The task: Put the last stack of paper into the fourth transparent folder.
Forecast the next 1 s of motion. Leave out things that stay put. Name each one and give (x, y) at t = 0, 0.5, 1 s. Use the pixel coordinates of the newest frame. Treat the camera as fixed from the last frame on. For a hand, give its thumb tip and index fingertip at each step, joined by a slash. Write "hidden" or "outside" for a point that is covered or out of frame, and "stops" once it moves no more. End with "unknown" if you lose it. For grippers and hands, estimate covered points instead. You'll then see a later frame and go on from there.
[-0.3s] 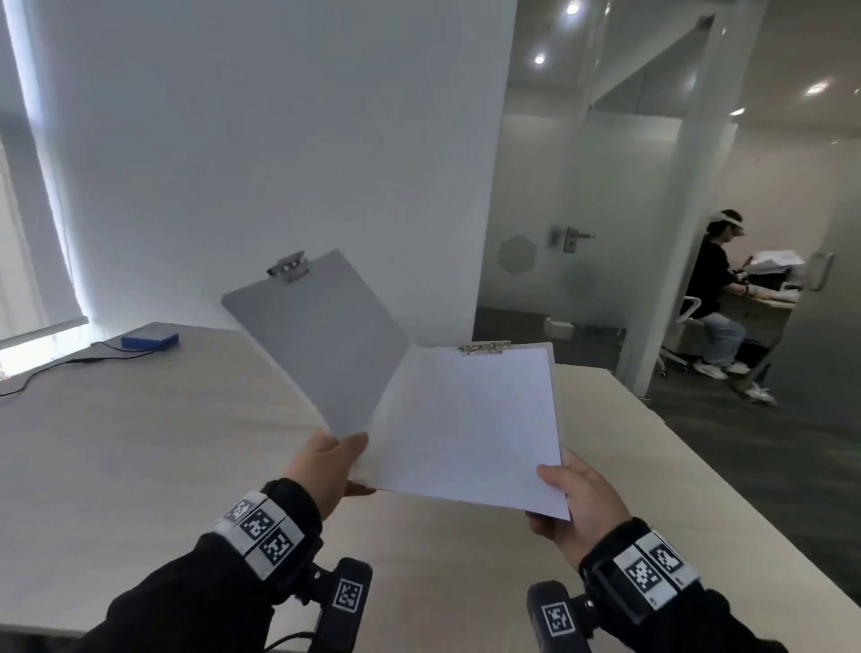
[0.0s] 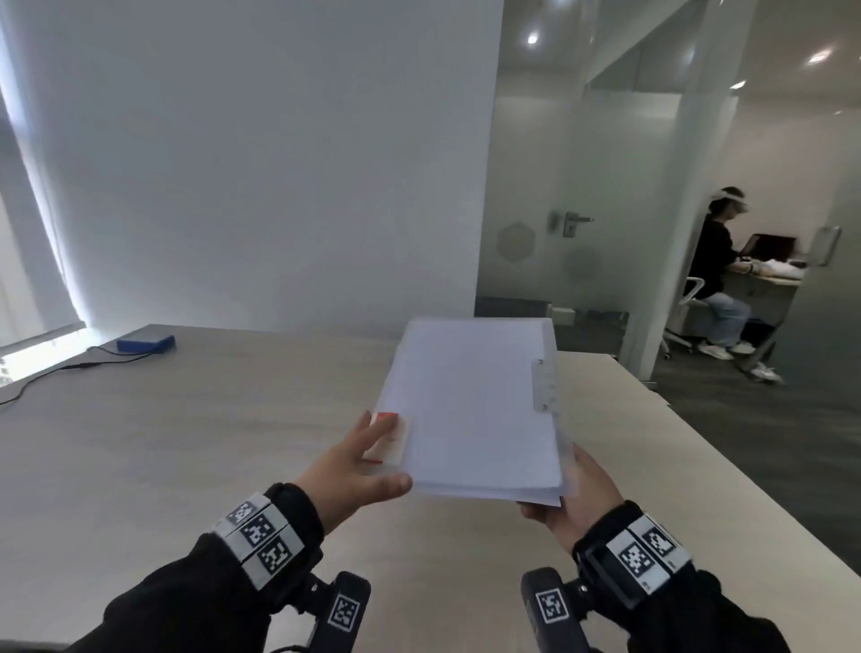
transparent clip folder with white paper: (474, 408) (446, 401) (442, 367)
left hand: (412, 478)/(395, 408) (400, 425)/(395, 422) (406, 389)/(401, 378)
right hand: (530, 442)/(515, 445) (529, 411)/(505, 425) (490, 395)/(489, 388)

